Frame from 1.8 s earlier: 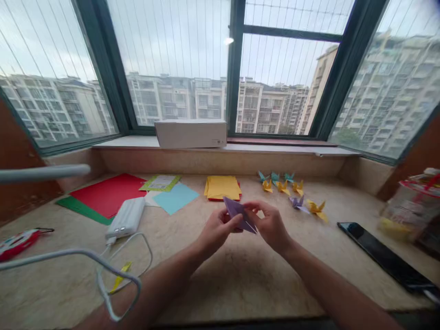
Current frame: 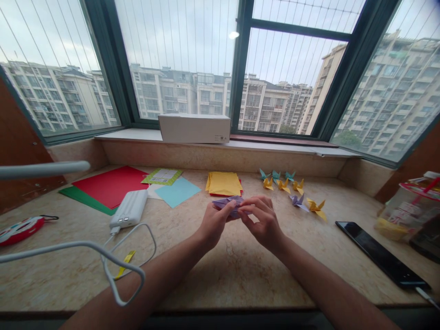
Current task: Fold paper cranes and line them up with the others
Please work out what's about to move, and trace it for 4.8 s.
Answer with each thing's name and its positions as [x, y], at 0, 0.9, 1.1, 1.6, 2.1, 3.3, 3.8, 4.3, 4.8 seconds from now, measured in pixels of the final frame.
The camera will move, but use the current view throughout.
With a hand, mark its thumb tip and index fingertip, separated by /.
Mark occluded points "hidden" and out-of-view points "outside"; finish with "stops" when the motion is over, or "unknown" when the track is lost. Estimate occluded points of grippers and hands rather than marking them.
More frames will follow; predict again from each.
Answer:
purple paper crane: [230, 206] [233, 201] [235, 202] [232, 200] [237, 204] [238, 204] [237, 209] [244, 208] [242, 208]
left hand: [238, 202]/[241, 201] [248, 209]/[249, 201] [248, 208]/[248, 202] [244, 208]/[242, 202] [246, 208]/[243, 205] [243, 206]/[236, 197] [243, 208]/[244, 201] stops
right hand: [241, 212]/[240, 213] [244, 207]/[242, 204] [243, 207]/[242, 206] [240, 213]/[235, 207] [245, 208]/[238, 203] [242, 213]/[239, 206] [244, 207]/[241, 206] [249, 204]/[248, 203] [246, 206]/[245, 205]

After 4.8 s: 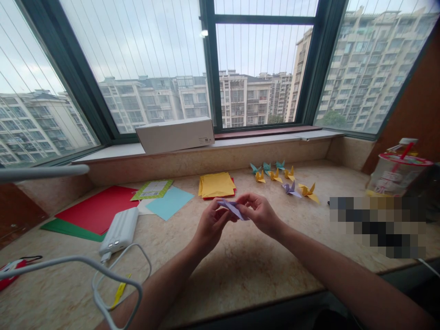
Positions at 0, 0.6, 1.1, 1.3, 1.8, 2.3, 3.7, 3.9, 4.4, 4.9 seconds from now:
purple paper crane: [232, 209] [224, 211] [223, 216] [223, 215] [222, 208] [230, 210] [229, 211] [231, 211] [233, 208] [233, 203]
left hand: [234, 211]/[232, 208] [232, 212]/[228, 206] [233, 217]/[232, 211] [234, 218]/[233, 209] [235, 212]/[231, 207] [234, 212]/[235, 199] [231, 210]/[231, 208] [232, 210]/[232, 214] [231, 208]/[231, 206] [231, 208]/[232, 210]
right hand: [236, 206]/[236, 206] [236, 225]/[229, 207] [236, 219]/[235, 216] [235, 218]/[238, 212] [235, 218]/[230, 213] [235, 210]/[233, 213] [236, 212]/[231, 207] [234, 210]/[233, 210] [235, 207]/[235, 207] [240, 206]/[235, 208]

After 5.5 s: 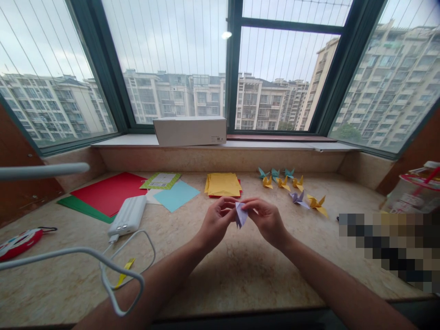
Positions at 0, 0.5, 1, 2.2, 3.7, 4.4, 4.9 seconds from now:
purple paper crane: [241, 214] [240, 213] [241, 208] [240, 200] stops
right hand: [245, 210]/[242, 209] [248, 211]/[241, 204] [248, 203]/[243, 200] [246, 209]/[243, 208] [248, 209]/[242, 210] [245, 209]/[247, 195] [245, 208]/[244, 205]

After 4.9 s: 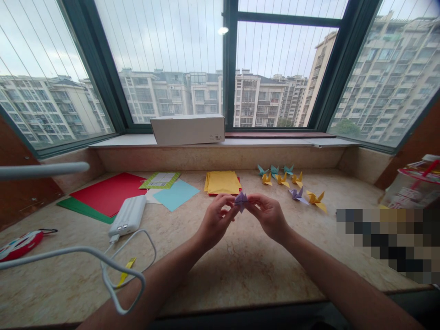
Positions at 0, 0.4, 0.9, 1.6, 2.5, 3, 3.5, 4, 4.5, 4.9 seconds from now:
left hand: [241, 207]/[241, 204] [236, 204]/[241, 199] [238, 208]/[241, 199] [241, 208]/[236, 199] [240, 205]/[235, 197] [239, 204]/[243, 197] [241, 207]/[241, 195] [238, 204]/[237, 197] [236, 203]/[234, 196] [238, 204]/[238, 202]

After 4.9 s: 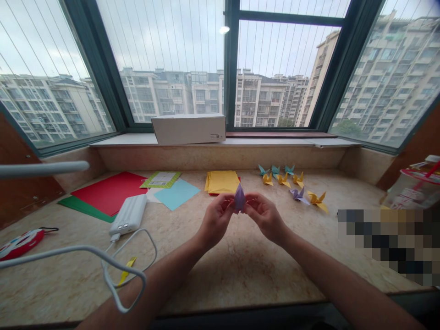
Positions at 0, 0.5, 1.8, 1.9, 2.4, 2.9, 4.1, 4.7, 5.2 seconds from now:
right hand: [244, 207]/[242, 200] [246, 206]/[244, 203] [247, 202]/[246, 192] [247, 202]/[246, 192] [246, 203]/[244, 194] [244, 205]/[243, 193] [246, 202]/[246, 194] [244, 204]/[242, 195] [249, 199]/[245, 191]

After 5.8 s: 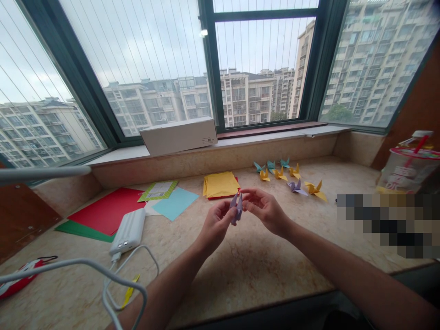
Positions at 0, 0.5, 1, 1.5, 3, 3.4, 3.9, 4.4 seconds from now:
right hand: [244, 204]/[240, 194] [243, 207]/[241, 198] [244, 208]/[242, 206] [243, 207]/[240, 206] [244, 209]/[237, 207] [241, 210]/[236, 208] [241, 210]/[237, 203] [242, 209]/[240, 208]

